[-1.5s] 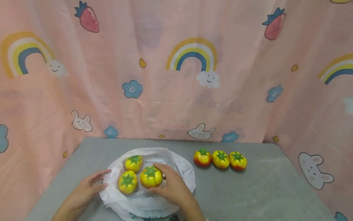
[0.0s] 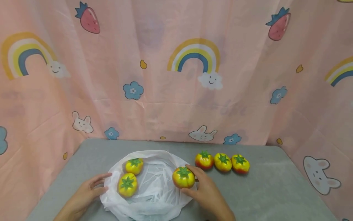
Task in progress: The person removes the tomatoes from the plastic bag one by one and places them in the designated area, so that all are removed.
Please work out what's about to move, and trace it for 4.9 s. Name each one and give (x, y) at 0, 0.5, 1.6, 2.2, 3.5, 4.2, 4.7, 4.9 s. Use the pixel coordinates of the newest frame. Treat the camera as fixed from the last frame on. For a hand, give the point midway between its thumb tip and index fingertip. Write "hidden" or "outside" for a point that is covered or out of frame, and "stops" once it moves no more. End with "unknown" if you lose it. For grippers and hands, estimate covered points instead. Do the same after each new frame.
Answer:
yellow-red tomato: (184, 178) (191, 177) (204, 175) (207, 176) stops
right hand: (188, 177) (194, 175) (209, 174) (212, 174) stops

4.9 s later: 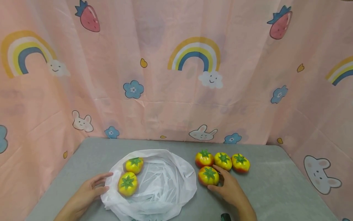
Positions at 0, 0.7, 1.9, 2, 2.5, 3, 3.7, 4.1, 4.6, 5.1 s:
right hand: (215, 174) (216, 171) (210, 169) (210, 169) (192, 161) (160, 163) (146, 165) (145, 166) (145, 171) (140, 172)

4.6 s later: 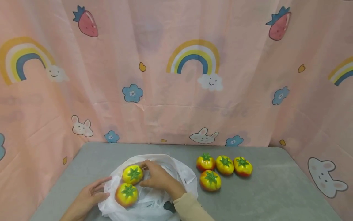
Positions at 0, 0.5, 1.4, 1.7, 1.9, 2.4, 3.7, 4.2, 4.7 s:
yellow-red tomato: (132, 175) (133, 177) (142, 179) (145, 175) (146, 173) (151, 176) (174, 179) (180, 182) (183, 182)
right hand: (145, 175) (140, 177) (147, 178) (151, 175) (152, 172) (156, 173) (178, 177) (184, 180) (187, 181)

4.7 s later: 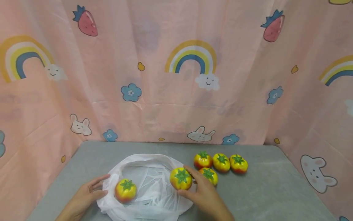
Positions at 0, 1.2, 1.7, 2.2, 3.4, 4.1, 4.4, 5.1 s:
yellow-red tomato: (181, 179) (193, 172) (198, 170) (205, 169) (225, 170) (229, 174) (229, 176) (228, 179)
right hand: (184, 177) (198, 170) (204, 169) (210, 167) (230, 168) (234, 171) (234, 174) (232, 176)

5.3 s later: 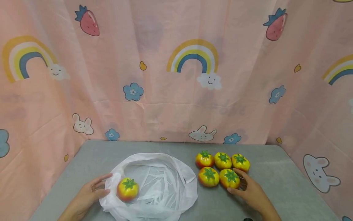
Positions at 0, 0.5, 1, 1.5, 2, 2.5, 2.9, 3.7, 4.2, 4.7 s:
right hand: (234, 177) (236, 180) (237, 180) (236, 172) (211, 171) (186, 172) (170, 172) (143, 181) (136, 187) (135, 190)

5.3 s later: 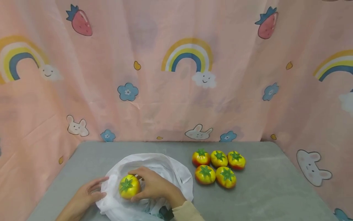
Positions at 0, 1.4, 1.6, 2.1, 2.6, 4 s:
yellow-red tomato: (129, 187) (164, 179) (168, 180) (181, 179) (193, 180) (233, 173)
left hand: (114, 183) (110, 181) (110, 179) (111, 176) stops
right hand: (135, 185) (167, 177) (171, 177) (185, 177) (198, 177) (237, 171)

